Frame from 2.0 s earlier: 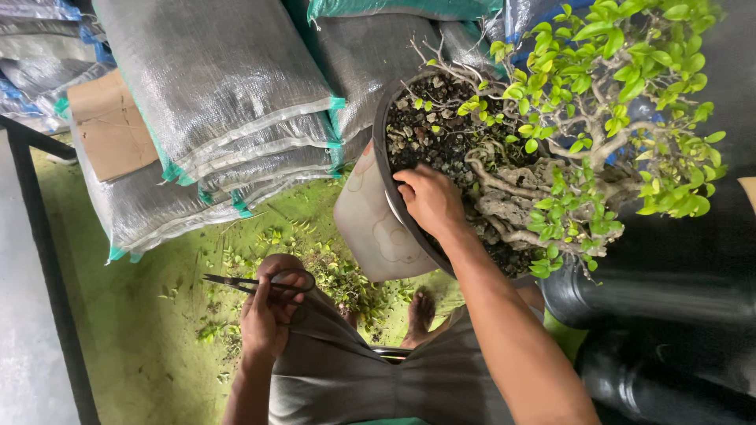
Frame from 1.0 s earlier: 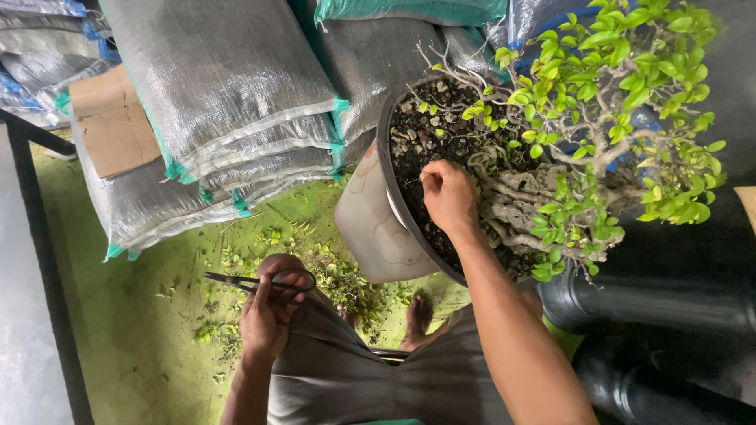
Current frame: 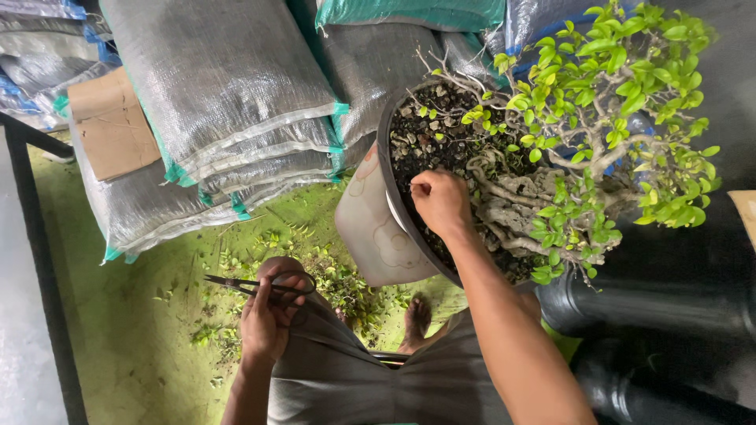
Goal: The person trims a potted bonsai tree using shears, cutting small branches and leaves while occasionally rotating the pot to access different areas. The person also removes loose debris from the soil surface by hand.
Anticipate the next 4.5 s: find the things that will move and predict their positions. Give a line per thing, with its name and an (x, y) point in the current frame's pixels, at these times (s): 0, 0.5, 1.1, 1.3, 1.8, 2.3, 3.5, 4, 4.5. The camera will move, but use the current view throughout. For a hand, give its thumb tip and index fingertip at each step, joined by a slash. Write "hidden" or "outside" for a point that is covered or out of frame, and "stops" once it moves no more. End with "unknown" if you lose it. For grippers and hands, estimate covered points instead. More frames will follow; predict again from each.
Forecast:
right hand: (415, 190)/(410, 186) (422, 178)/(415, 174) (423, 170)/(421, 171) (405, 184)/(406, 180) (418, 167)/(419, 167) (404, 157)/(397, 143) (408, 161)/(403, 162) (420, 180)/(414, 175) (459, 212)/(454, 208)

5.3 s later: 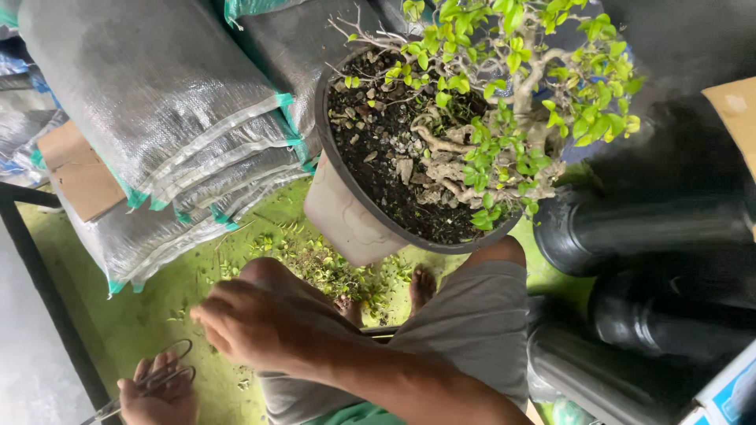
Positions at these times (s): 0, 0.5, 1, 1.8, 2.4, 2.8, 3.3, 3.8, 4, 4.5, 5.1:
black bonsai shears: (136, 392) (191, 327) (218, 305) stops
left hand: (121, 386)/(142, 359) (201, 309)/(212, 293) (230, 291)/(245, 282) stops
right hand: (207, 330)/(198, 311) (338, 286)/(339, 294) (439, 226)/(444, 214) (444, 241)/(436, 231) (457, 237)/(451, 235) (460, 247)/(468, 231) (414, 248)/(433, 224) (377, 249)/(411, 214) (389, 246)/(409, 217) (401, 243)/(421, 217) (356, 246)/(388, 203)

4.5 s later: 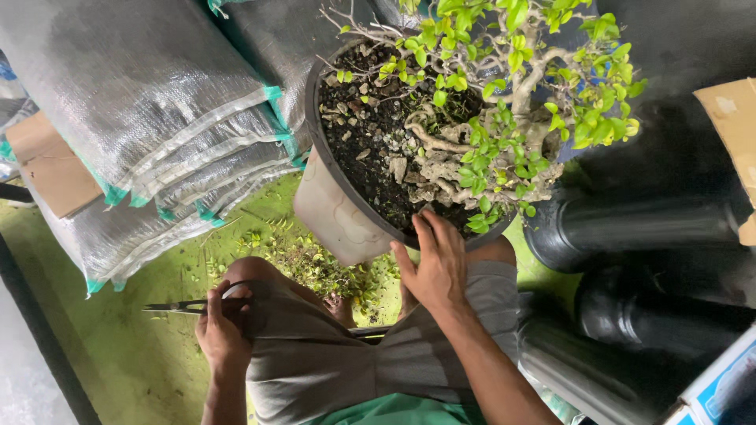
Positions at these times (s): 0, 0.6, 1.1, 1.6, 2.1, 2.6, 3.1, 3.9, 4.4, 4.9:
left hand: (217, 290)/(228, 280) (212, 290)/(231, 280) (211, 289)/(229, 279) (208, 290)/(226, 280) (208, 293)/(226, 281) (206, 292)/(224, 281) (207, 292)/(226, 280) (210, 292)/(228, 280) (203, 296)/(218, 288) (213, 290)/(233, 280)
right hand: (394, 243)/(415, 216) (347, 246)/(380, 202) (327, 207)/(356, 172) (367, 157)/(366, 140) (359, 147)/(357, 141) (343, 145)/(331, 130) (358, 148)/(355, 145) (350, 157)/(350, 155) (316, 278)/(329, 285) (483, 242)/(488, 233)

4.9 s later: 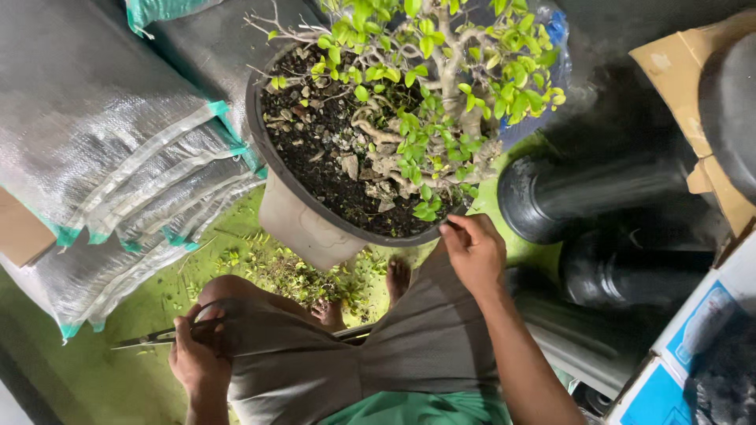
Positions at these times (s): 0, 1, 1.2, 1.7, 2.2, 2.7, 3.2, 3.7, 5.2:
right hand: (445, 228)/(449, 218) (442, 212)/(442, 209) (447, 210)/(448, 208) (444, 209)/(443, 208) (416, 225)/(415, 221) (430, 221)/(446, 234) (403, 229)/(402, 227) (392, 224)/(394, 219) (482, 210)/(484, 212)

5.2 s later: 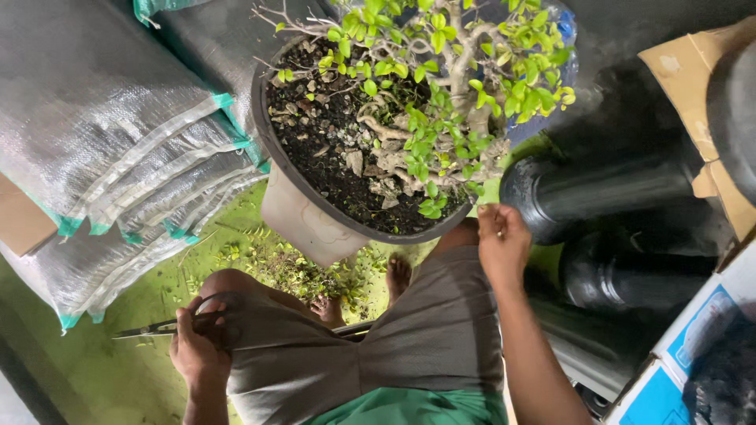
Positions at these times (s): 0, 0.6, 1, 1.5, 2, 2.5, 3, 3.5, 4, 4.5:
potted bonsai tree: (405, 114) (407, 116) (411, 132) stops
right hand: (484, 209)/(486, 211) (463, 212)/(468, 223) (413, 257)/(418, 270) (376, 266)/(390, 258) (369, 257)/(365, 248) (356, 248)/(355, 249) (341, 296)/(352, 260) (298, 283)/(319, 232) (374, 263)/(389, 252) (406, 245)/(406, 247)

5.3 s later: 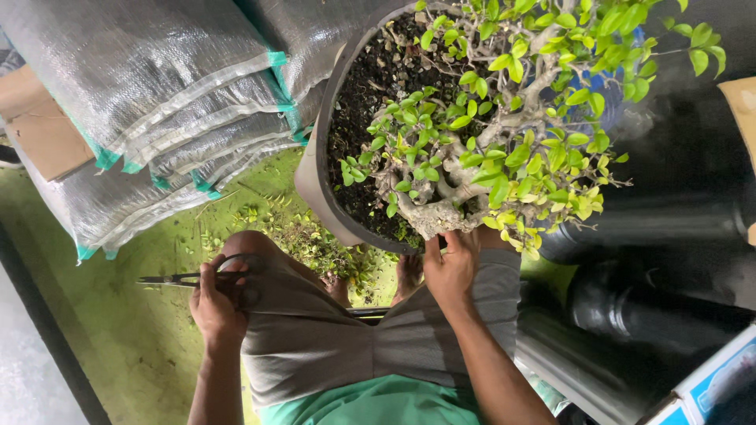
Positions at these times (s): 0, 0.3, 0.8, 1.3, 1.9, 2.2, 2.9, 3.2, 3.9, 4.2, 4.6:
right hand: (435, 240)/(433, 238) (441, 235)/(443, 239) (413, 260)/(422, 247) (424, 238)/(429, 240) (451, 232)/(452, 234) (443, 238)/(447, 247) (410, 238)/(412, 234) (399, 241)/(403, 228) (402, 266)/(400, 259) (413, 248)/(423, 241) (408, 245)/(424, 240)

